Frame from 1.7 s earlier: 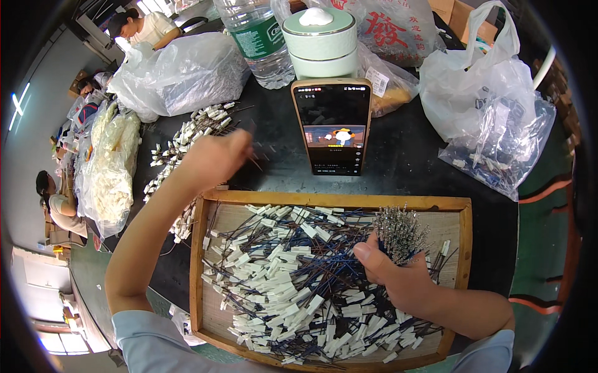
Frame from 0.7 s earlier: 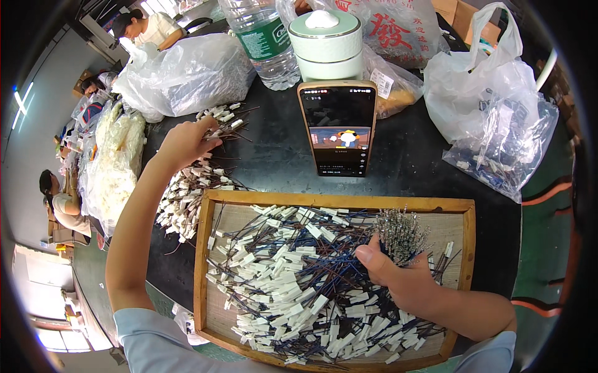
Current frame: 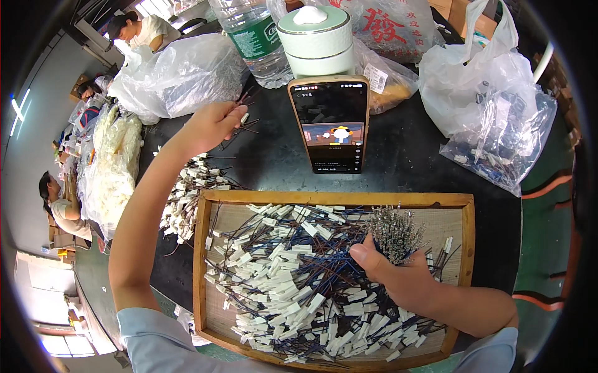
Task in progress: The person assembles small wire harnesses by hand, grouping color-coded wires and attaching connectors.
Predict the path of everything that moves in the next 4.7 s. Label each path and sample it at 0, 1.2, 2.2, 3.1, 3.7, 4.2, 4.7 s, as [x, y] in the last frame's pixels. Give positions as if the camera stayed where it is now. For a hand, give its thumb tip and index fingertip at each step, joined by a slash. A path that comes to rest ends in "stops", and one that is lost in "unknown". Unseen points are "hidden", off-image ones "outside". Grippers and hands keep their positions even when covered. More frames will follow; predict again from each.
bunch of brown wires with white connectors: [239, 110] [221, 127] [236, 134] [248, 135] [200, 123] [214, 138] [191, 123]
left hand: [245, 112]/[235, 125] [220, 136]/[223, 123] [231, 144]/[225, 135] [256, 140]/[253, 130] [193, 106]/[209, 111] [211, 111]/[222, 118] [187, 103]/[194, 107]

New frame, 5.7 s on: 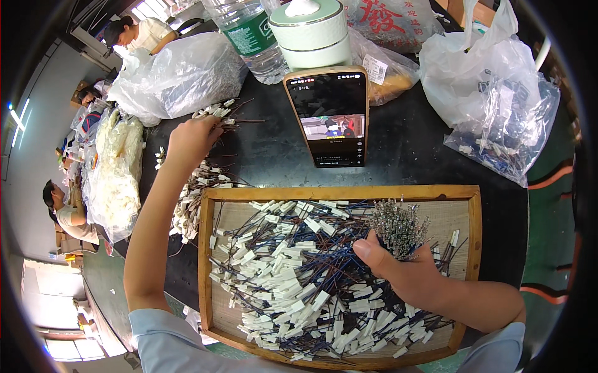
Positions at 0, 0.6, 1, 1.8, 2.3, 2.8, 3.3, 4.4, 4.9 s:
bundle of blue wires with metal terminals: [398, 230] [396, 232] [395, 231] [401, 225] [404, 234] [400, 245] [403, 249] [411, 258] [389, 265]
bunch of brown wires with white connectors: [215, 124] [237, 112] [236, 104] [206, 166] [245, 191] [255, 198] [262, 206] [302, 252] [311, 262]
left hand: [218, 129]/[212, 126] [237, 120]/[230, 115] [236, 114]/[227, 110] [193, 138]/[202, 135] [224, 163]/[263, 168] [242, 191]/[277, 202] [259, 201]/[283, 213] [325, 266]/[319, 249] [326, 276]/[331, 255]
right hand: [358, 249]/[355, 241] [359, 250]/[355, 247] [358, 250]/[352, 241] [364, 242]/[367, 244] [367, 239]/[356, 238] [363, 255]/[358, 247] [356, 265]/[354, 251] [354, 271]/[354, 254] [354, 278]/[352, 257]

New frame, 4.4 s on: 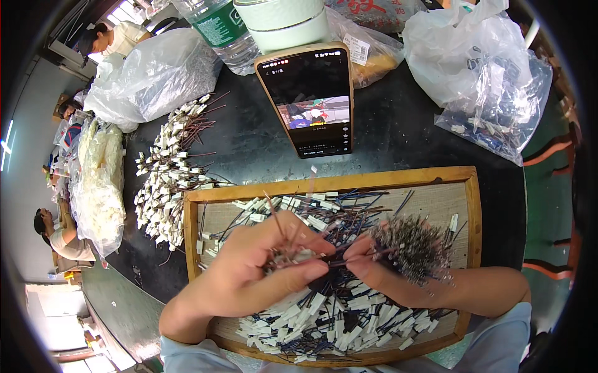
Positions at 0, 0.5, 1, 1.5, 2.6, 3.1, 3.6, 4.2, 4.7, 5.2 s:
bundle of blue wires with metal terminals: [411, 249] [389, 260] [415, 240] [404, 253] [412, 242] [397, 225] [415, 256] [411, 277] stops
bunch of brown wires with white connectors: [292, 254] [303, 263] [250, 228] [252, 213] [249, 239] [228, 192] [298, 243] [327, 267] [328, 266] [338, 272]
left hand: [318, 266]/[310, 248] [321, 276]/[324, 254] [285, 240]/[286, 228] [281, 217]/[278, 219] [284, 247]/[276, 241] [246, 176]/[255, 177] [302, 244]/[325, 197] [312, 267]/[328, 207] [313, 251]/[320, 225] [309, 259]/[327, 228]
right hand: [350, 268]/[349, 250] [351, 276]/[347, 254] [356, 250]/[359, 236] [352, 264]/[355, 248] [355, 258]/[357, 241] [348, 257]/[345, 244] [355, 269]/[363, 253] [353, 287]/[353, 264] [354, 296]/[353, 267] [355, 294]/[348, 259]

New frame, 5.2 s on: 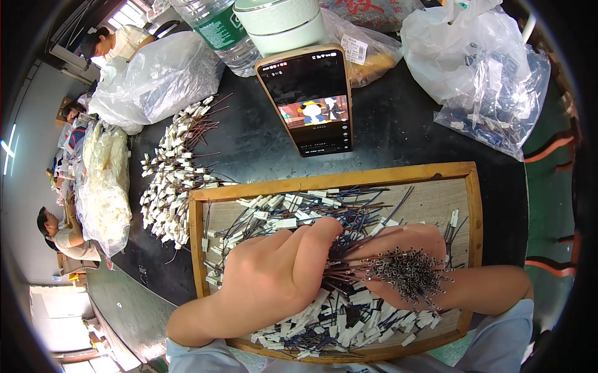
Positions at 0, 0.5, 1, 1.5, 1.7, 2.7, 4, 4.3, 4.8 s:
bundle of blue wires with metal terminals: [407, 274] [385, 292] [376, 297] [421, 237] [421, 218] [414, 219] [426, 217] [411, 218] [416, 237]
bunch of brown wires with white connectors: [338, 267] [337, 272] [334, 276] [302, 246] [284, 249] [274, 252] [244, 192] [256, 195] [287, 220]
left hand: [311, 254]/[327, 223] [311, 258]/[325, 226] [313, 263]/[325, 238] [297, 241]/[310, 223] [316, 245]/[320, 218] [285, 233]/[275, 211] [233, 164]/[255, 158] [255, 180]/[283, 179] [306, 221]/[330, 195]
right hand: [355, 289]/[348, 253] [353, 294]/[349, 261] [356, 292]/[347, 264] [360, 250]/[360, 229] [358, 242]/[357, 227] [364, 230]/[363, 229] [378, 223]/[359, 228] [362, 229]/[352, 235] [354, 250]/[356, 237]

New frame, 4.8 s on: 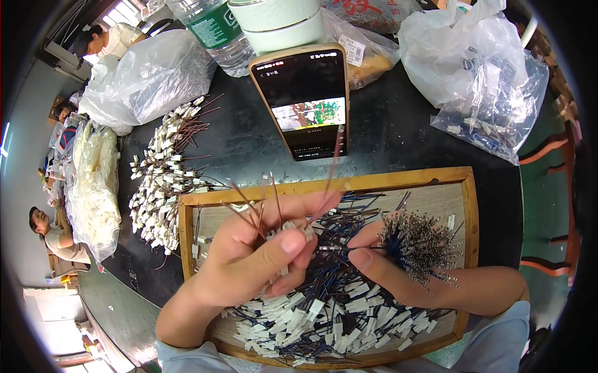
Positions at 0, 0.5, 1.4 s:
bundle of blue wires with metal terminals: [415, 245] [420, 257] [427, 236]
bunch of brown wires with white connectors: [282, 230] [288, 244] [242, 222]
left hand: [303, 232]/[326, 203] [308, 257]/[300, 243] [268, 226]/[268, 219]

